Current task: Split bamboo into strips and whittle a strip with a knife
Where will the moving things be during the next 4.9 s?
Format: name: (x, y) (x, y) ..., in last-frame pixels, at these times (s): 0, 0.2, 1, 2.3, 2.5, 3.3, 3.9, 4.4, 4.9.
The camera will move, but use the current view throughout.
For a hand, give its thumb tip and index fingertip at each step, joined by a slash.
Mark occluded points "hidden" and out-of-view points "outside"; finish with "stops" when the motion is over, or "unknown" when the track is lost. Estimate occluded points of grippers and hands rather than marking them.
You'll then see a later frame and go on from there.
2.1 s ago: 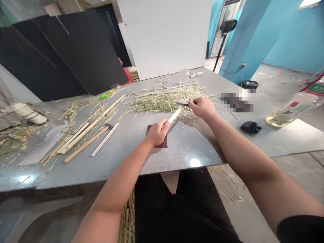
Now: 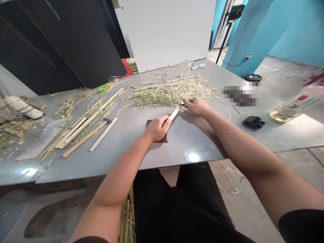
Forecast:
knife with green and black handle: (183, 105) (182, 105) (181, 107) (179, 111) (179, 111) (179, 111) (178, 111) (180, 104) (172, 110)
short pale bamboo strip: (173, 115) (173, 116) (173, 118) (173, 123) (173, 123) (172, 123) (172, 123) (171, 114) (170, 109)
left hand: (172, 120)/(166, 127) (173, 122)/(167, 129) (174, 125)/(167, 130) (176, 131)/(167, 132) (176, 131)/(167, 133) (176, 131)/(168, 133) (176, 131)/(167, 133) (170, 118)/(166, 126) (170, 116)/(166, 123)
right hand: (183, 100)/(191, 109) (182, 102)/(191, 110) (181, 103)/(190, 111) (178, 107)/(186, 114) (178, 107)/(187, 114) (178, 107)/(187, 114) (177, 108)/(185, 113) (179, 99)/(187, 109) (172, 104)/(183, 114)

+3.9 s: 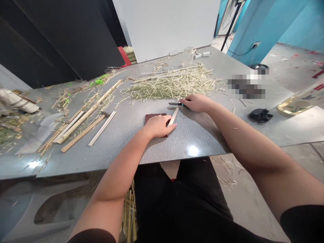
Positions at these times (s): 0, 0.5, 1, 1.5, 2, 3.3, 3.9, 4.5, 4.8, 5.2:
knife with green and black handle: (180, 104) (181, 96) (173, 102) (170, 106) (190, 90) (173, 102) (185, 94) (190, 91) (189, 92) (183, 101)
short pale bamboo strip: (173, 117) (172, 107) (171, 101) (169, 98) (175, 102) (174, 98) (176, 102) (176, 105) (177, 107) (176, 114)
left hand: (177, 125)/(168, 127) (171, 111)/(166, 119) (170, 109)/(167, 117) (169, 108)/(166, 116) (172, 109)/(168, 119) (171, 108)/(167, 117) (173, 110)/(169, 120) (174, 112)/(169, 120) (176, 117)/(170, 122) (177, 127)/(169, 129)
right hand: (179, 100)/(187, 106) (181, 90)/(189, 102) (173, 96)/(185, 107) (171, 100)/(180, 110) (192, 85)/(196, 98) (175, 96)/(185, 108) (187, 87)/(193, 100) (193, 86)/(199, 97) (192, 88)/(197, 99) (183, 96)/(192, 104)

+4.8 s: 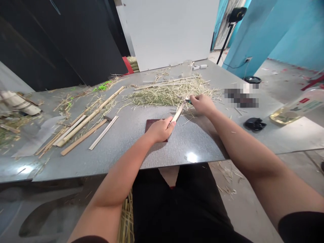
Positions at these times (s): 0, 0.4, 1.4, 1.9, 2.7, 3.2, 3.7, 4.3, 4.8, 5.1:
knife with green and black handle: (189, 101) (183, 108) (178, 109) (180, 107) (174, 111) (186, 101) (176, 109) (184, 103) (178, 110) (177, 111)
short pale bamboo strip: (177, 114) (176, 120) (173, 113) (176, 107) (172, 106) (176, 112) (174, 107) (175, 111) (175, 116) (174, 118)
left hand: (176, 123)/(171, 128) (177, 133)/(170, 134) (173, 118)/(168, 125) (172, 118)/(170, 125) (173, 120)/(170, 119) (176, 123)/(172, 125) (174, 119)/(170, 123) (176, 122)/(173, 125) (175, 128)/(170, 127) (176, 128)/(171, 128)
right hand: (191, 97)/(196, 107) (183, 103)/(191, 112) (177, 103)/(187, 112) (179, 100)/(187, 111) (174, 105)/(185, 114) (188, 95)/(193, 106) (175, 103)/(187, 113) (184, 97)/(191, 108) (177, 104)/(187, 113) (176, 106)/(186, 114)

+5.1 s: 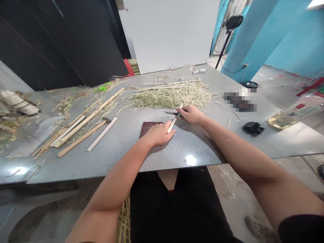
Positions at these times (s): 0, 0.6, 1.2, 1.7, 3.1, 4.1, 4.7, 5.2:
knife with green and black handle: (177, 113) (175, 116) (175, 117) (175, 117) (175, 119) (175, 121) (175, 117) (178, 111)
short pale bamboo strip: (174, 120) (173, 125) (173, 126) (173, 126) (172, 128) (173, 128) (173, 125) (169, 118)
left hand: (175, 131)/(170, 130) (176, 131)/(170, 132) (177, 133)/(171, 133) (176, 132)/(170, 132) (177, 135)/(170, 134) (177, 136)/(170, 135) (174, 127)/(170, 131) (170, 120)/(168, 125)
right hand: (176, 108)/(186, 117) (174, 110)/(185, 118) (174, 111)/(185, 118) (173, 111)/(186, 117) (173, 113)/(185, 119) (172, 116)/(185, 120) (173, 111)/(186, 118) (176, 105)/(183, 110)

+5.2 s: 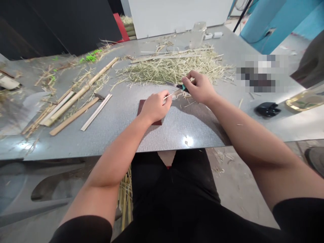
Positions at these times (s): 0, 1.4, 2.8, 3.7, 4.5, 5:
knife with green and black handle: (182, 87) (177, 100) (177, 101) (177, 102) (177, 102) (178, 98)
short pale bamboo strip: (171, 95) (177, 112) stops
left hand: (172, 97)/(169, 104) (177, 112)/(172, 113) stops
right hand: (181, 77)/(188, 85) (174, 93)/(185, 99) (173, 95)/(189, 99) (172, 96)/(187, 99) (174, 96)/(188, 99) (174, 91)/(189, 96)

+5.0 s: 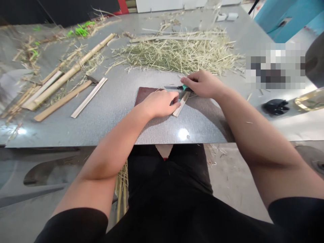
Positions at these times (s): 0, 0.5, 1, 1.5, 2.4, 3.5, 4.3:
right hand: (179, 78)/(195, 86) (181, 73)/(195, 84) (180, 76)/(195, 86) (177, 82)/(194, 89) (176, 85)/(192, 90) (178, 79)/(195, 87) (178, 84)/(192, 90)

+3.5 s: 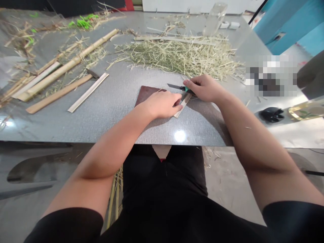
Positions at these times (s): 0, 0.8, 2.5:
knife with green and black handle: (184, 88) (183, 92) (203, 55)
short pale bamboo strip: (183, 105) (182, 107) (189, 86)
left hand: (183, 107)/(176, 107) (182, 108)/(177, 106) (179, 93)/(174, 97)
right hand: (182, 81)/(198, 90) (181, 86)/(194, 92) (201, 59)/(205, 60)

